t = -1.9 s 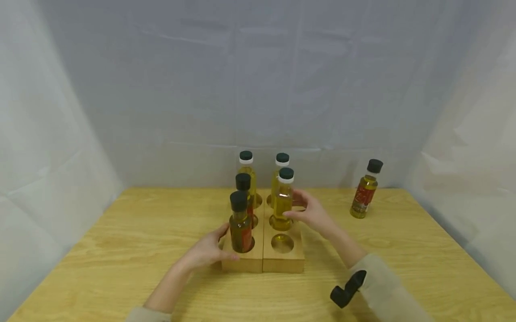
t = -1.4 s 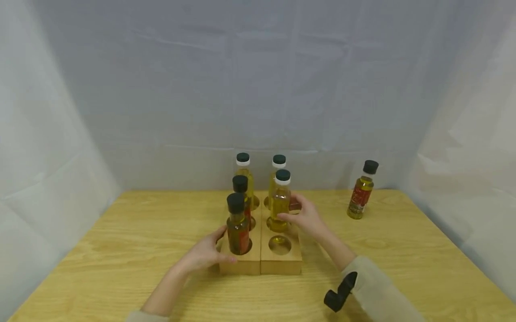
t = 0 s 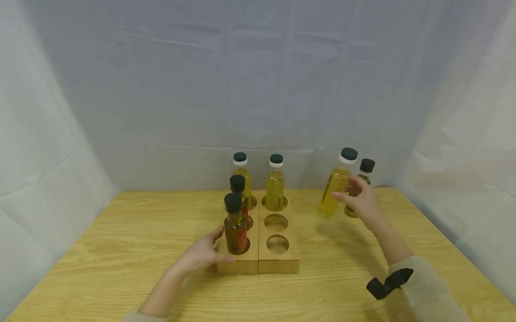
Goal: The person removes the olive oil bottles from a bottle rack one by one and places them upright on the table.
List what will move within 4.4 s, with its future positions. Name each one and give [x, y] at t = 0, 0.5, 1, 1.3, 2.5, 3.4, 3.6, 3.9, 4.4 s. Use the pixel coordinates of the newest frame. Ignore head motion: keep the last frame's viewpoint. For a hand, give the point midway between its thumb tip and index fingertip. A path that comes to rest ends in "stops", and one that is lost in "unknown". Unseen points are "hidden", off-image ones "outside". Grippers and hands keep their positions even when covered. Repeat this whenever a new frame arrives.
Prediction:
slim yellow oil bottle with green cap: [337, 183] [366, 188] [376, 194] [378, 201] stops
right hand: [330, 184] [354, 188] [366, 194] [368, 197] [374, 203] [360, 201] [349, 198] [334, 194] [313, 183]

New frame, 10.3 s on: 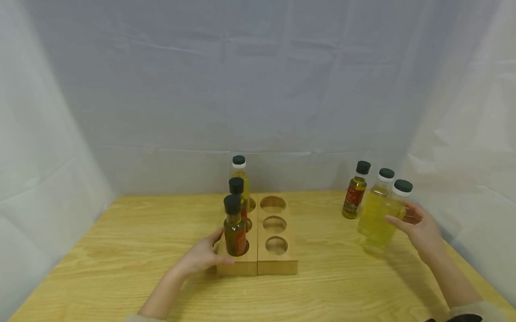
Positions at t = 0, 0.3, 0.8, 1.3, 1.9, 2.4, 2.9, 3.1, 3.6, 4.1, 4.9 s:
wide yellow oil bottle with green cap: [388, 218] [397, 220] [400, 222] stops
right hand: [383, 206] [392, 208] [396, 211] [397, 210] [398, 212] [402, 220] [387, 216] [373, 216] [339, 213] [306, 211] [259, 213]

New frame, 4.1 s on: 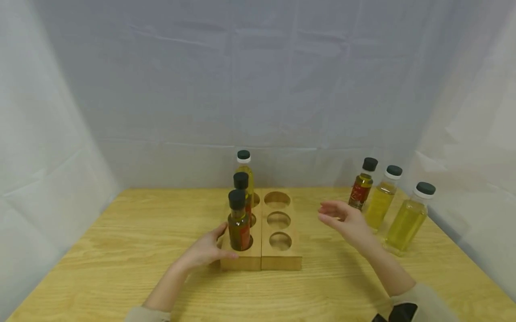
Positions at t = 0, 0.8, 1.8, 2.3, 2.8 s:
dark olive oil bottle with red label: [239, 222] [239, 222] [239, 222] [241, 220] [253, 201]
right hand: [311, 208] [263, 209] [232, 220] [235, 215] [247, 195]

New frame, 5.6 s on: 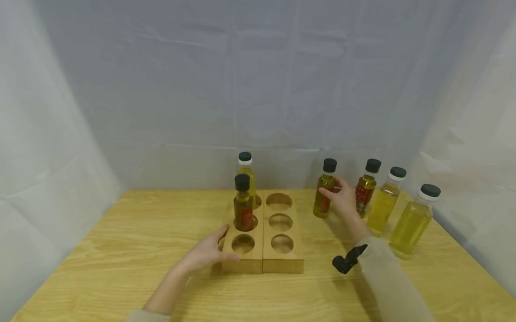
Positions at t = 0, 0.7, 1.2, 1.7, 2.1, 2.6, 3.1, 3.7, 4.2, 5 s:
dark olive oil bottle with red label: [243, 205] [243, 205] [243, 205] [243, 205] [243, 205] [243, 205] [243, 205] [243, 204] [243, 205] [260, 186]
right hand: [318, 182] [323, 190] [322, 192] [306, 188] [290, 188] [269, 194] [252, 199] [239, 204] [236, 204] [252, 181]

